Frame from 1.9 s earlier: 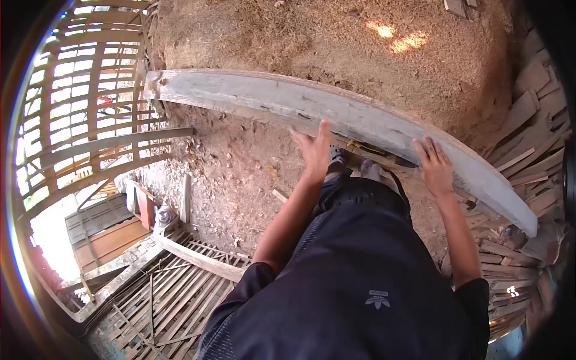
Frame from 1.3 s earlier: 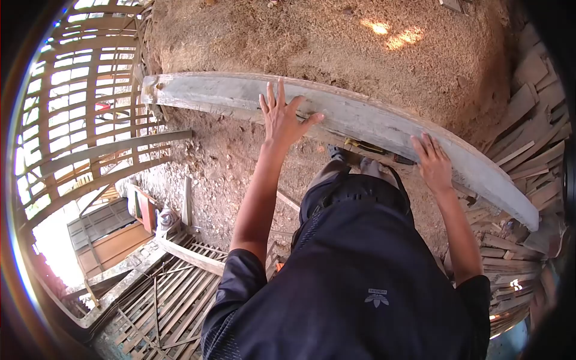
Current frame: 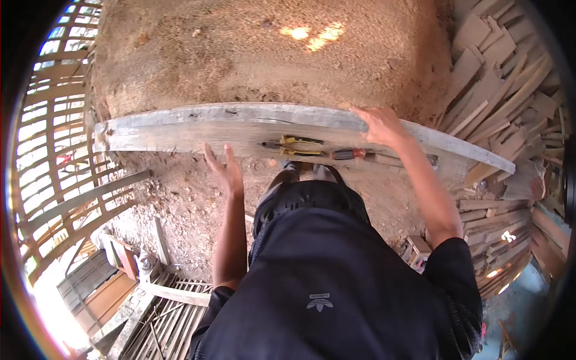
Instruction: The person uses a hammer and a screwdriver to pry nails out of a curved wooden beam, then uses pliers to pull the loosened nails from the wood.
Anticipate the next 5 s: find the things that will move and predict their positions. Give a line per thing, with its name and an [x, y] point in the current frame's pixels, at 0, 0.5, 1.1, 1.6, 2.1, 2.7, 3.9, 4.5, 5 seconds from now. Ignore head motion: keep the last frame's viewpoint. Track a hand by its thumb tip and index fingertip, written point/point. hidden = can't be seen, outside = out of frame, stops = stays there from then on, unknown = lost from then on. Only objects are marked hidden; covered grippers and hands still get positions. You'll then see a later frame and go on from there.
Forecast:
long grey wooden beam: [297, 114] [282, 110] [290, 110] [278, 113] [278, 111] hidden [285, 113] [292, 111] [298, 114]
left hand: [228, 145]/[204, 143] [235, 157]/[224, 153] [255, 117]/[265, 115] [261, 116]/[264, 126] [260, 128]/[256, 137] [302, 124]/[303, 114] [269, 150]/[267, 147] [280, 127]/[273, 88] [271, 130]/[275, 93]
right hand: [366, 134]/[352, 109] [358, 132]/[356, 104] [362, 135]/[355, 105] [346, 110]/[351, 97] [329, 106]/[338, 95] unknown

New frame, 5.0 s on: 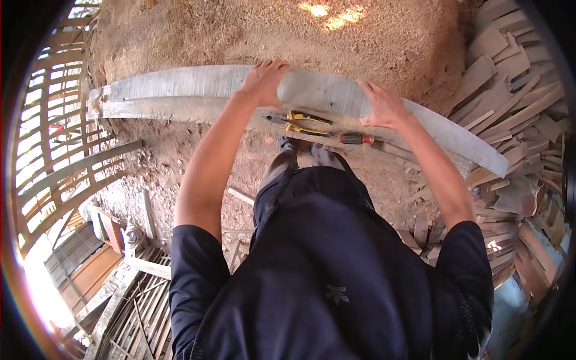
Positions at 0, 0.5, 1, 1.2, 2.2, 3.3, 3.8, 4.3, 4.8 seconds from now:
long grey wooden beam: [311, 90] [321, 96] [319, 95] [342, 99] [284, 89] [300, 73] [295, 71] [288, 70] [293, 71]
claw hammer with wooden handle: [400, 151] [400, 151] [400, 151] [423, 165] [367, 183] [338, 186] [300, 113] [276, 59] [244, 41]
left hand: [279, 104]/[289, 65] [280, 108]/[287, 67] [282, 109]/[290, 67] [281, 109]/[290, 67] [211, 102]/[220, 63] [215, 77]/[228, 43] stops
right hand: [364, 120]/[362, 80] [397, 115]/[403, 96] [415, 157]/[403, 166] [422, 151]/[410, 162] [378, 192]/[371, 194] [341, 199]/[340, 201] [332, 151]/[345, 144] [337, 111]/[351, 98] [343, 107]/[361, 97]

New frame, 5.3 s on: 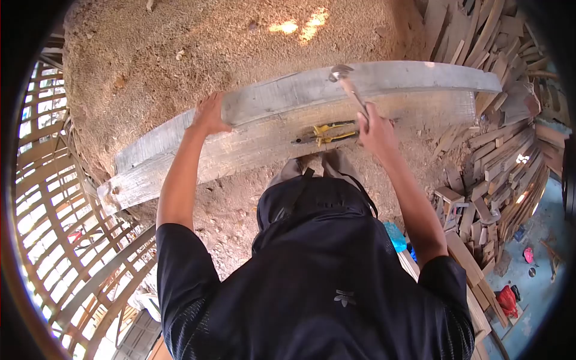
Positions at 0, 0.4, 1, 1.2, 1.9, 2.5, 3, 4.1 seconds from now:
long grey wooden beam: [297, 90] [301, 89] [284, 93] [292, 91] [303, 101] [299, 107] [288, 112] [335, 94]
claw hammer with wooden handle: [351, 93] [433, 123] [426, 113] stops
red and black screwdriver: [381, 125] [381, 125] [381, 125] [381, 125] [390, 120] [392, 119] [394, 118] hidden
left hand: [229, 127]/[223, 90] [229, 129]/[225, 92] [229, 131]/[223, 93] [228, 130]/[222, 93] [231, 147]/[222, 109] [232, 152]/[225, 115] stops
right hand: [363, 117]/[368, 110] [421, 135]/[428, 137] [403, 121]/[421, 126] [385, 120]/[406, 128] [397, 112]/[409, 113] [383, 103]/[392, 89] [331, 144]/[324, 127] [399, 121]/[414, 108]

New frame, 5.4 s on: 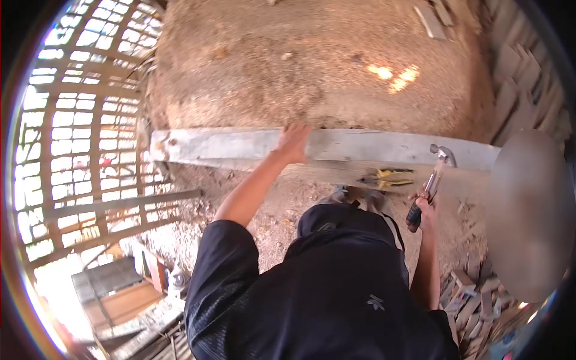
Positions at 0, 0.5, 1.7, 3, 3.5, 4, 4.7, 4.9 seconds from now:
long grey wooden beam: [328, 145] [325, 140] [394, 149] [405, 175] [404, 178] [396, 173] [388, 143] [386, 141]
claw hammer with wooden handle: [437, 174] [370, 186] [426, 214] [439, 268] [437, 273] [427, 278] [433, 268] [433, 267]
red and black screwdriver: [421, 205] hidden [418, 243] [415, 268] [413, 271] [404, 275] [408, 266] [408, 267]
yellow-handled pliers: [384, 178] [359, 185] [417, 214] [423, 265] [425, 268] [415, 273] [420, 263] [421, 264]
left hand: [306, 161]/[310, 126] [308, 165]/[310, 132] [377, 166]/[386, 128] [327, 197]/[344, 161] [361, 195]/[376, 159] [360, 182]/[377, 152] [371, 119]/[363, 120] [370, 119]/[362, 119]
right hand: [418, 198]/[424, 186] [387, 195]/[379, 185] [422, 232]/[428, 221] [424, 267]/[425, 267] [425, 268]/[426, 269] [417, 274]/[418, 277] [422, 265]/[420, 266] [420, 265]/[422, 269]

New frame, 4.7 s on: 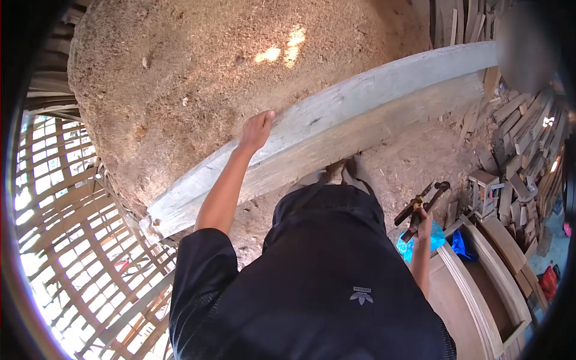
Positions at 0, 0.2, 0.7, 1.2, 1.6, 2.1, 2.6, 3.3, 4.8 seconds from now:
long grey wooden beam: [315, 113] [314, 112] [316, 109] [323, 133] [305, 144] stops
claw hammer with wooden handle: [430, 203] [429, 205] [433, 191] [426, 167] [355, 124] [421, 121] [426, 115] [472, 99] [463, 91]
red and black screwdriver: [407, 212] [405, 214] [408, 205] [409, 181] [371, 174] [424, 99] [424, 99] [431, 98] [431, 98]
yellow-handled pliers: [418, 203] [417, 205] [419, 192] [411, 164] [346, 148] [303, 185] [317, 215] [327, 201] [338, 149]
left hand: [272, 113]/[270, 115] [273, 111]/[271, 114] [285, 149]/[275, 106] [295, 172]/[285, 130] [320, 153]/[338, 139] [312, 174]/[314, 176] [319, 206]/[321, 203] [332, 190]/[332, 192] [346, 153]/[352, 158]
right hand: [419, 205]/[418, 207] [415, 209]/[419, 211] [417, 198]/[420, 198] [410, 175]/[412, 164] [351, 155]/[349, 132] [439, 113]/[431, 106] [441, 106]/[435, 104] [477, 104]/[477, 90] [349, 163]/[353, 159]

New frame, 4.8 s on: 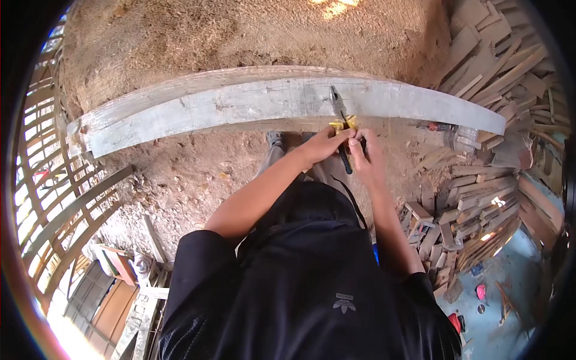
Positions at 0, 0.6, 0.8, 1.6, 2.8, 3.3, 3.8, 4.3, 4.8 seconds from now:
yellow-handled pliers: [343, 121] [332, 124] [331, 124] [326, 124] [329, 125] [332, 122] [327, 125] stops
left hand: [351, 130]/[347, 138] [332, 128]/[332, 137] [331, 128]/[331, 139] [333, 121]/[342, 130] [308, 117]/[307, 69] stops
right hand: [351, 142]/[357, 140] [348, 136]/[348, 134] [345, 135]/[344, 135] [335, 136]/[327, 142] [334, 154]/[315, 145] [339, 155]/[317, 146] [327, 150]/[311, 134] [331, 157]/[315, 144] [330, 158]/[320, 139]

